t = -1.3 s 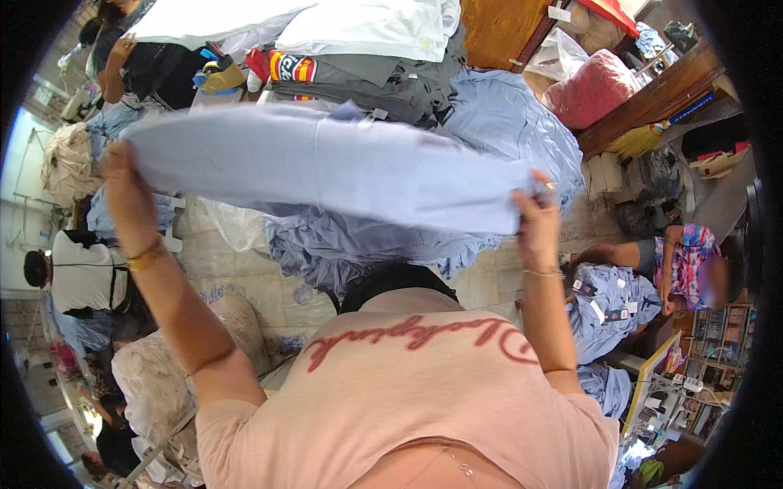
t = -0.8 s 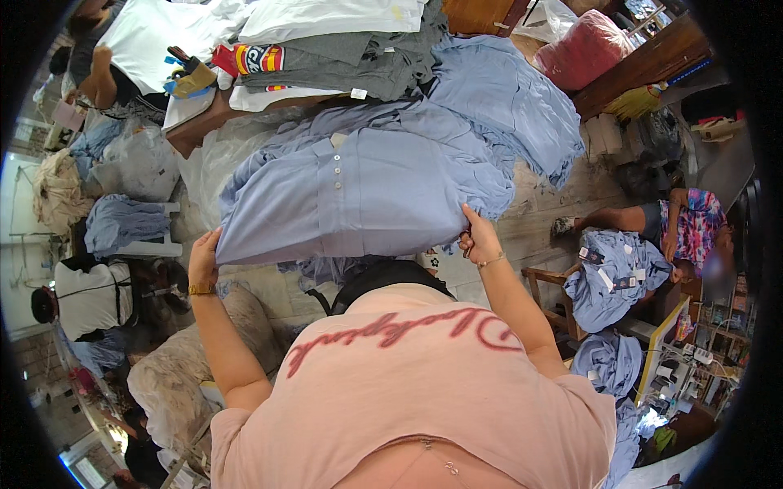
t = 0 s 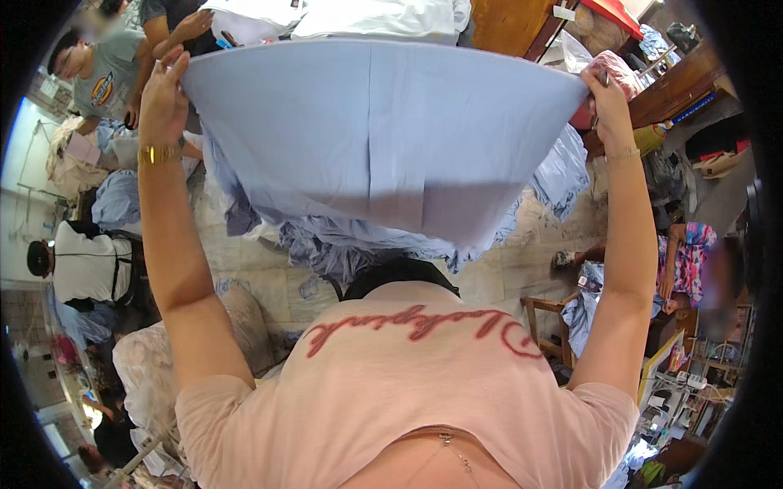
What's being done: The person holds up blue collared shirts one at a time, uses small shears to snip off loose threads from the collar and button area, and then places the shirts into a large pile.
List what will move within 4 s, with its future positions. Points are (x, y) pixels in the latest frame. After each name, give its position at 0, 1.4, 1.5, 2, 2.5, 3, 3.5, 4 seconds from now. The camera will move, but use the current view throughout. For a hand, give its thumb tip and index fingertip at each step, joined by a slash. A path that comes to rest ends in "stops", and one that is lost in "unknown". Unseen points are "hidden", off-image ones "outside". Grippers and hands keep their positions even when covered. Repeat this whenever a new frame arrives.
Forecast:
light blue collared shirt: (377, 141) (382, 174) (385, 174) (386, 170) (402, 186) (401, 180) stops
small thread shears: (603, 78) (418, 215) (415, 218) (428, 208) (536, 221) (548, 213) (549, 203) (543, 197)
left hand: (183, 56)/(183, 47) (390, 206)/(389, 202) (388, 203)/(388, 199) (385, 198)/(384, 195) (378, 214)/(373, 215) (373, 219)/(370, 224) (374, 209)/(372, 217) (371, 211)/(367, 216)
right hand: (588, 71)/(586, 74) (417, 226)/(420, 215) (412, 226)/(416, 217) (425, 213)/(426, 210) (529, 202)/(523, 206) (542, 196)/(537, 201) (542, 189)/(538, 191) (536, 187)/(532, 187)

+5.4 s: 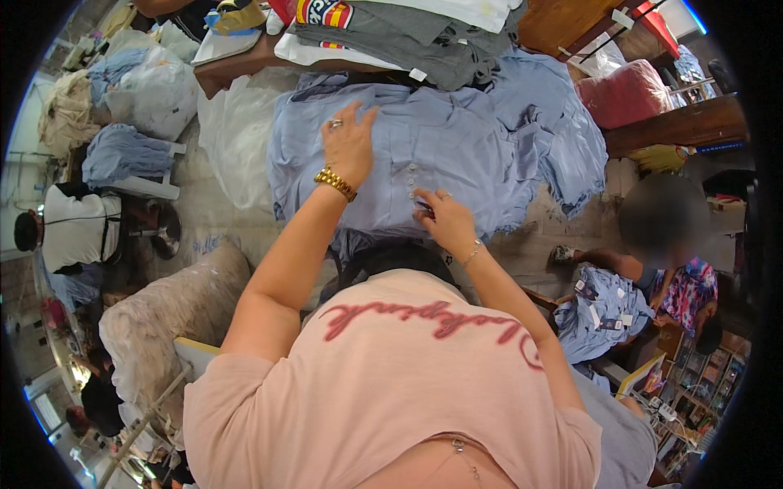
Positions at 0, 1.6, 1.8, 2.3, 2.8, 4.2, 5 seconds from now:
small thread shears: (423, 205) (458, 222) (460, 225) (473, 147) (471, 133) (458, 172) (497, 241)
left hand: (375, 135)/(377, 122) (373, 208)/(372, 201) (407, 207)/(417, 194) (412, 183)/(415, 162) (417, 148)/(418, 144) (359, 92)/(367, 82) (294, 208)/(290, 215)
right hand: (419, 212)/(421, 197) (460, 223)/(458, 219) (459, 224)/(458, 217) (462, 151)/(463, 147) (465, 133)/(469, 127) (454, 174)/(460, 171) (496, 221)/(499, 227)

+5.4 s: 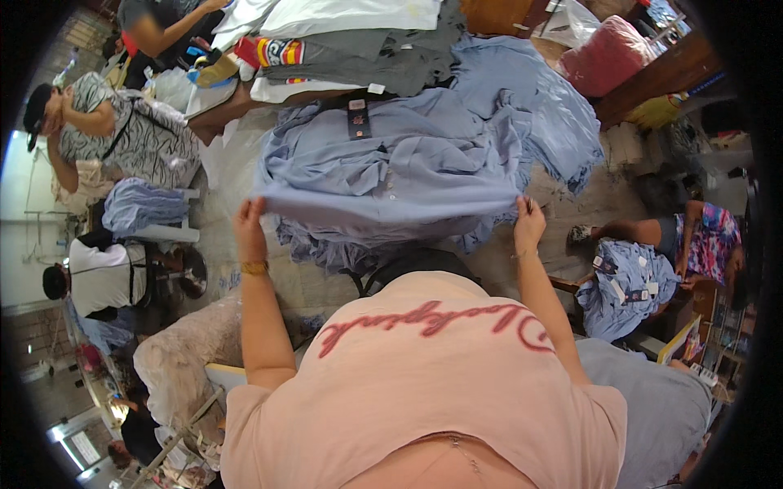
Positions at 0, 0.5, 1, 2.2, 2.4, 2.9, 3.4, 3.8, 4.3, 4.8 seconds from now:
light blue collared shirt: (389, 171) (585, 63) (685, 122) (626, 43) (610, 40) (616, 43) (558, 72) (575, 32) outside outside
small thread shears: (525, 204) hidden hidden hidden hidden (691, 54) (611, 50) (617, 10) hidden hidden

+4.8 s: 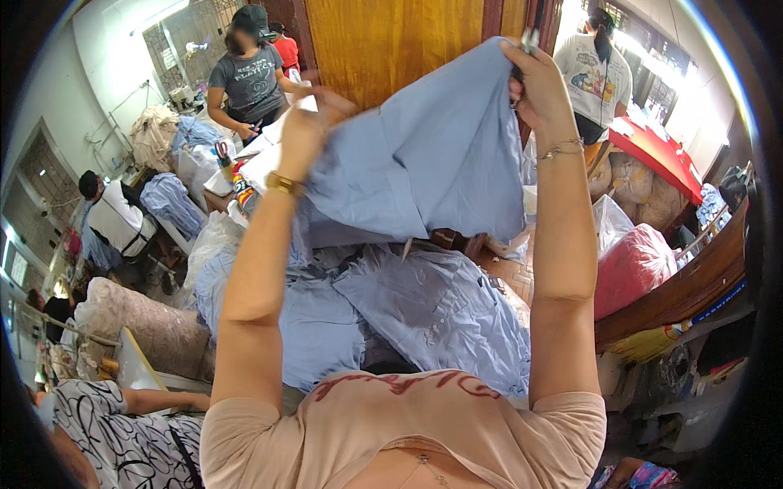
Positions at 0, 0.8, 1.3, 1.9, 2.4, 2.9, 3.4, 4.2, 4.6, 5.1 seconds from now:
light blue collared shirt: (422, 159) (415, 213) (395, 220) (395, 228) (440, 230) (466, 264) (435, 307) stops
small thread shears: (529, 44) (498, 135) (452, 177) (449, 178) (616, 210) (637, 279) (484, 382) hidden hidden (401, 373)
left hand: (328, 115)/(327, 92) (407, 148)/(414, 154) (403, 149)/(412, 155) (397, 150)/(405, 156) (296, 188)/(319, 153) (376, 156)/(383, 153) (344, 267)/(355, 268) (404, 283)/(422, 265) (401, 307)/(406, 307) (157, 400)/(169, 411)
right hand: (506, 44)/(503, 47) (469, 139)/(469, 121) (434, 178)/(431, 167) (436, 169)/(435, 165) (591, 207)/(598, 191) (627, 265)/(627, 262) (486, 381)/(484, 379) (398, 357)/(395, 345) (418, 370)/(416, 361) (403, 374)/(400, 369)

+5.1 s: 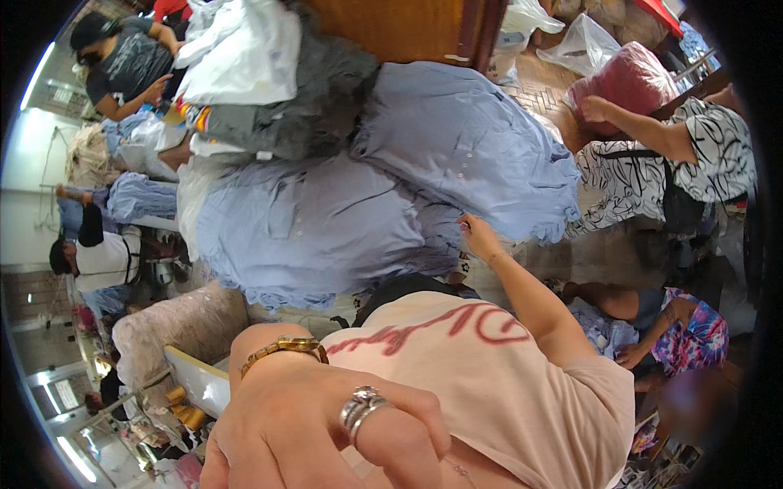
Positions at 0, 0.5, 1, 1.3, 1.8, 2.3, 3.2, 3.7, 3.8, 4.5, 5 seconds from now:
light blue collared shirt: (324, 220) (324, 220) (302, 228) (289, 227) (295, 239) (158, 233) (202, 243) (177, 235) (226, 234) (289, 223) (262, 230)
small thread shears: (464, 226) (436, 244) (410, 261) (428, 255) (452, 263) (592, 60) (611, 90) (469, 270) (423, 299) (333, 284) (287, 274)
left hand: outside (151, 301)/(153, 293) (266, 197)/(264, 184) (215, 224)/(217, 222) (238, 257)/(239, 263) (88, 231)/(90, 219) (93, 174)/(98, 159) (113, 248)/(111, 238) (155, 275)/(153, 267) (242, 272)/(248, 267) (267, 258)/(270, 254)
right hand: (467, 227)/(460, 222) (402, 251)/(403, 242) (412, 243)/(419, 231) (429, 238)/(437, 230) (444, 235)/(446, 237) (478, 33)/(486, 25) (575, 59)/(585, 82) (451, 264)/(454, 267) (423, 277)/(424, 278) (385, 285)/(397, 276) (289, 281)/(294, 269)

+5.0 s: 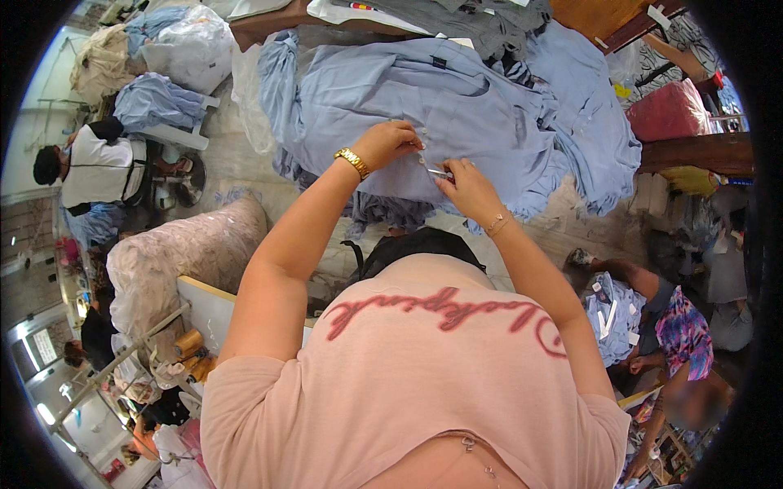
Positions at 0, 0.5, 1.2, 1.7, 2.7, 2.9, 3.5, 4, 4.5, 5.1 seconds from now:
small thread shears: (440, 174) (432, 166) (424, 171) (451, 153) (442, 130) (441, 139) (436, 139) (434, 137) (484, 196) hidden
left hand: (416, 150)/(417, 147) (417, 146)/(418, 143) (401, 126)/(400, 120) (423, 127)/(414, 130) (386, 73)/(387, 81) (413, 118)/(417, 111) (421, 131)/(421, 125) (416, 120)/(416, 117) (282, 135)/(278, 129) (279, 156)/(262, 146)
right hand: (445, 181)/(449, 169) (433, 169)/(441, 166) (431, 178)/(422, 162) (442, 161)/(448, 149) (441, 131)/(451, 134) (440, 141)/(449, 142) (437, 141)/(448, 142) (436, 138)/(447, 140) (476, 192)/(482, 194) (514, 219)/(516, 221)

